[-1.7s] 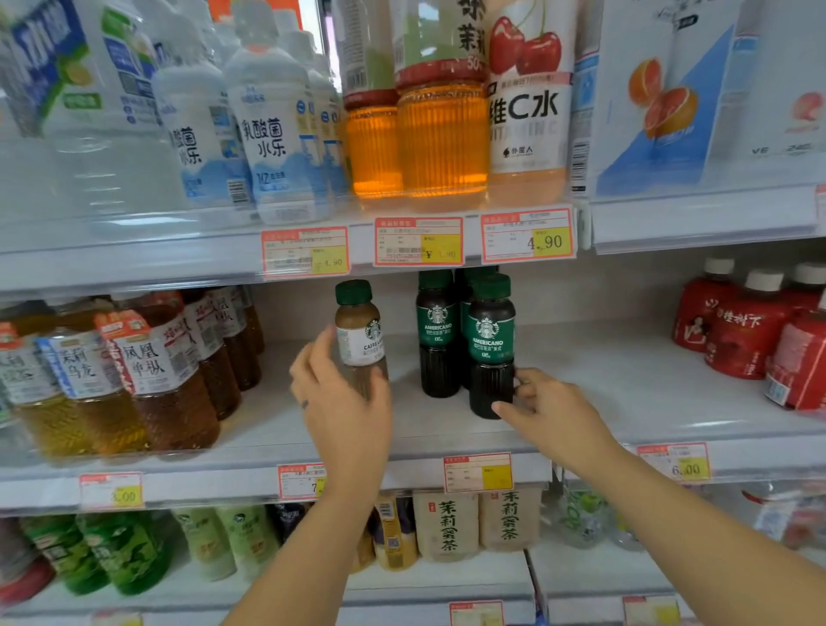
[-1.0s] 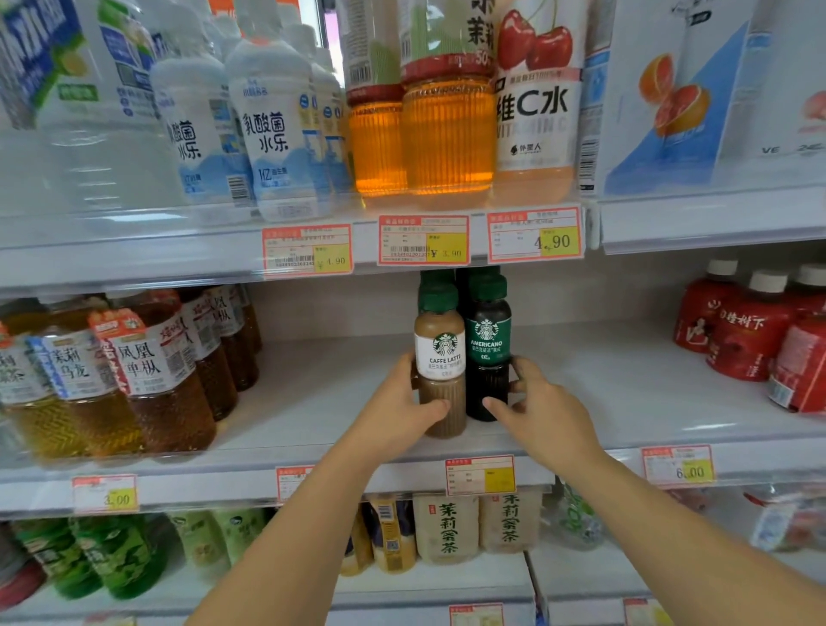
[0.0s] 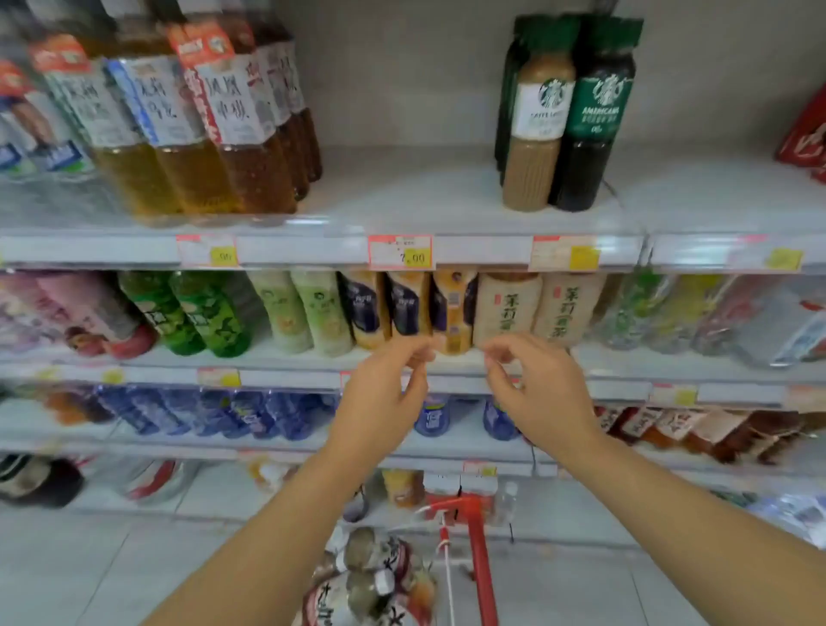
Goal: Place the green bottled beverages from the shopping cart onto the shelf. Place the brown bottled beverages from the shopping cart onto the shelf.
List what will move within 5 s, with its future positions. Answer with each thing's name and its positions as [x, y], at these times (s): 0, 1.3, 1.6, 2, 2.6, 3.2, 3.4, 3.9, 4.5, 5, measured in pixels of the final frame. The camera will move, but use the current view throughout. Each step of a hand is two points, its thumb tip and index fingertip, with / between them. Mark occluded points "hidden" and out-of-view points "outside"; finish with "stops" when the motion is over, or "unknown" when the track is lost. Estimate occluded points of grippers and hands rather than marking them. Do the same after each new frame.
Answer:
brown coconut latte bottle with white cap: hidden [262, 610] [259, 605] [216, 513] [266, 126] [296, 92] [307, 87] [334, 102] [339, 113] [351, 107]
brown coconut latte bottle with white cap: hidden [304, 588] [321, 587] [322, 484] [397, 110] [406, 114] [406, 119] [411, 125] [413, 121] [415, 116]
left hand: [421, 362]/[436, 337] [294, 615]/[295, 575] [286, 596]/[282, 573] [270, 470]/[260, 448] [329, 149]/[315, 75] [333, 78]/[311, 32] [339, 53]/[319, 13] [367, 105]/[314, 33] [372, 167]/[318, 75] [376, 156]/[326, 99]
right hand: [490, 357]/[482, 348] [332, 575]/[334, 560] [350, 571]/[351, 558] [341, 439]/[351, 431] [376, 62]/[407, 43] [374, 86]/[406, 60] [374, 124]/[419, 76] [371, 161]/[433, 109] [394, 177]/[434, 100] [396, 162]/[426, 122]

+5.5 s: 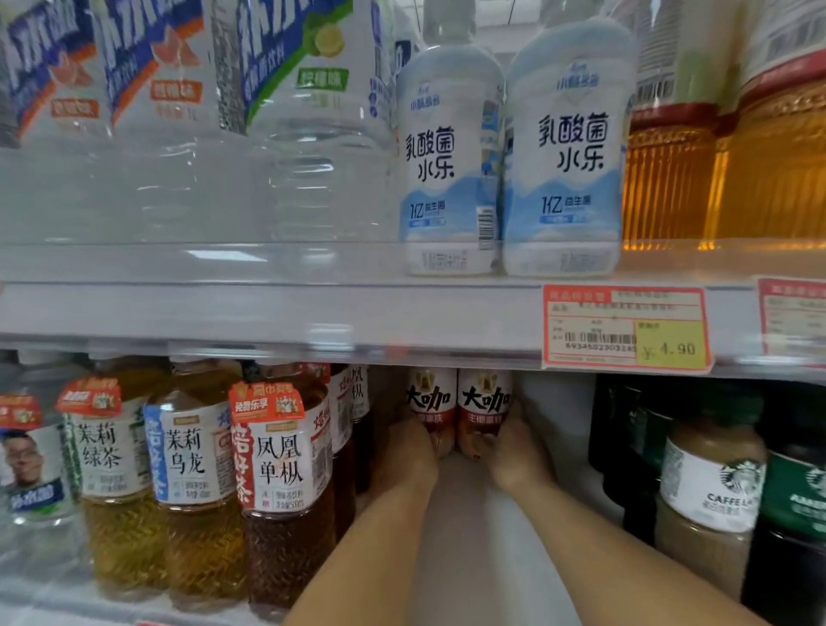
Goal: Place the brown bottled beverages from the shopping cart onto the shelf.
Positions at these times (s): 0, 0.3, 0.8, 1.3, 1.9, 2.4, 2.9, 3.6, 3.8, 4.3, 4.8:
brown coconut latte bottle with white cap: outside outside outside outside outside outside outside hidden outside [571, 513] [551, 468]
left hand: [426, 430]/[415, 419] [469, 470]/[454, 410] [460, 506]/[466, 457] outside unknown
right hand: [464, 436]/[489, 410] [464, 472]/[483, 410] [480, 522]/[482, 445] outside outside outside outside outside outside/[771, 568] [531, 530]/[596, 430] [518, 539]/[615, 453]

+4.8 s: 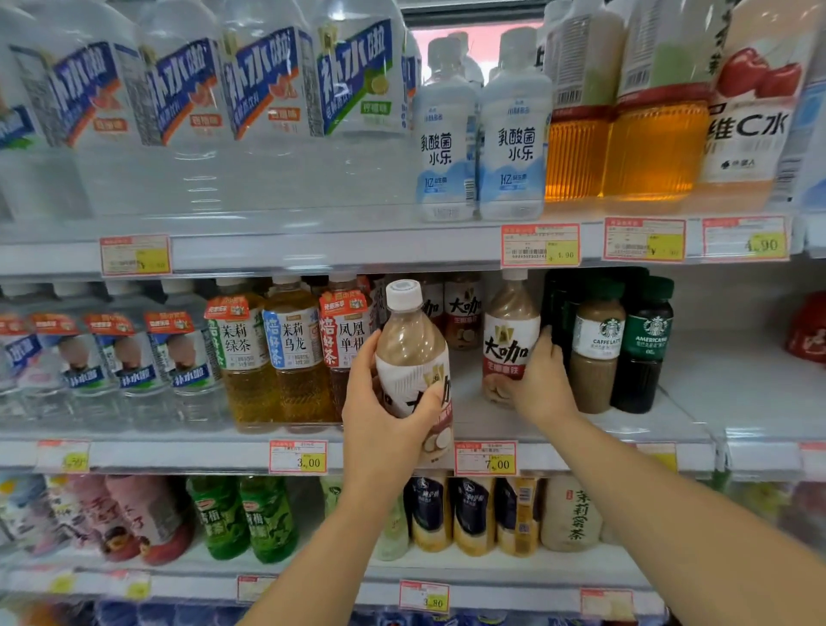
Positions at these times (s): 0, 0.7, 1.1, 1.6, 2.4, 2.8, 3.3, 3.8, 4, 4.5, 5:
brown coconut latte bottle with white cap: [413, 374] [428, 357] [428, 358] [463, 348] [510, 321] [518, 316] stops
brown coconut latte bottle with white cap: [510, 339] [506, 314] [501, 305] [494, 301] [494, 301] [494, 301] [494, 301] hidden hidden hidden hidden
left hand: [445, 384]/[394, 328] [454, 376]/[409, 313] [456, 379]/[409, 316] [473, 355]/[451, 325] [434, 423]/[435, 400] [434, 423]/[435, 402] [421, 524]/[434, 499] outside outside outside outside
right hand: [490, 379]/[548, 328] [487, 362]/[491, 333] [480, 364]/[476, 336] [476, 404]/[481, 362] [482, 378]/[504, 330] [495, 367]/[494, 335] [491, 499]/[476, 485] outside outside outside outside

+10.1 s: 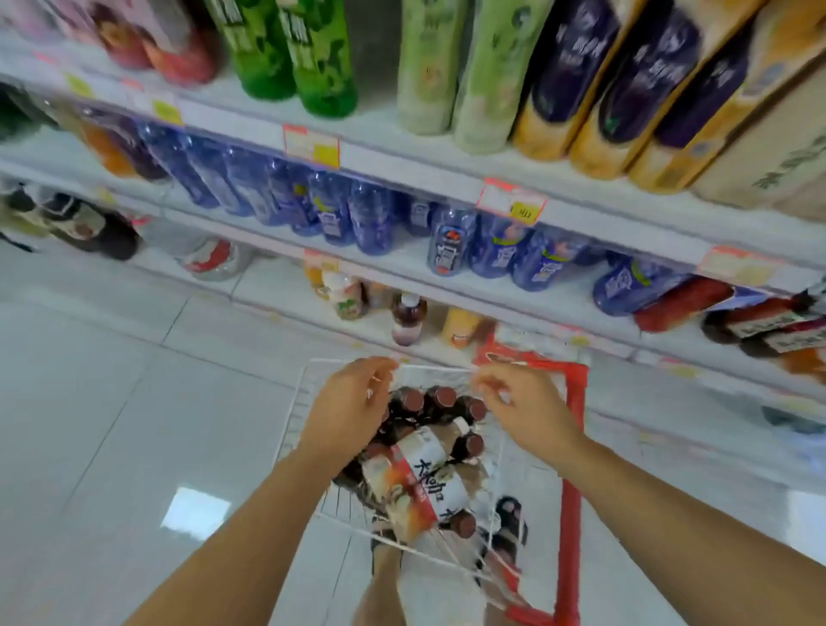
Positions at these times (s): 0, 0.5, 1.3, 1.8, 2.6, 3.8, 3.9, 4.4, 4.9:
brown coconut latte bottle with white cap: [413, 458] [418, 450] [516, 327] hidden hidden hidden hidden hidden hidden
brown coconut latte bottle with white cap: [435, 499] [439, 491] [611, 348] hidden hidden hidden hidden hidden hidden
brown coconut latte bottle with white cap: hidden [310, 451] [310, 451] [310, 451] [310, 451] [310, 451] [310, 451] [312, 449] [301, 425]
brown coconut latte bottle with white cap: [340, 396] [340, 396] [340, 396] [340, 396] [340, 396] [340, 396] [340, 396] [336, 397] [363, 365]
left hand: [384, 372]/[399, 361] [413, 466]/[413, 430] [524, 373]/[501, 291] unknown
right hand: [482, 387]/[468, 383] [432, 493]/[439, 503] [555, 342]/[590, 315] unknown

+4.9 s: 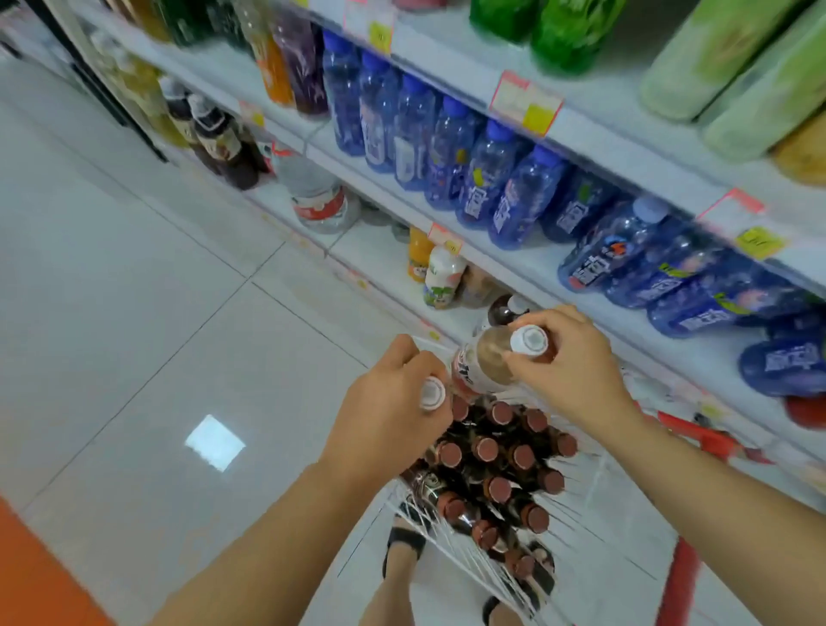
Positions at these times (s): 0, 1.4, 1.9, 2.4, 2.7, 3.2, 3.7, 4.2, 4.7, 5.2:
brown coconut latte bottle with white cap: [494, 358] hidden outside outside stops
brown coconut latte bottle with white cap: [416, 417] [416, 417] [416, 417] [416, 417] [416, 417] [416, 417] [416, 417] [407, 418] [510, 351] hidden

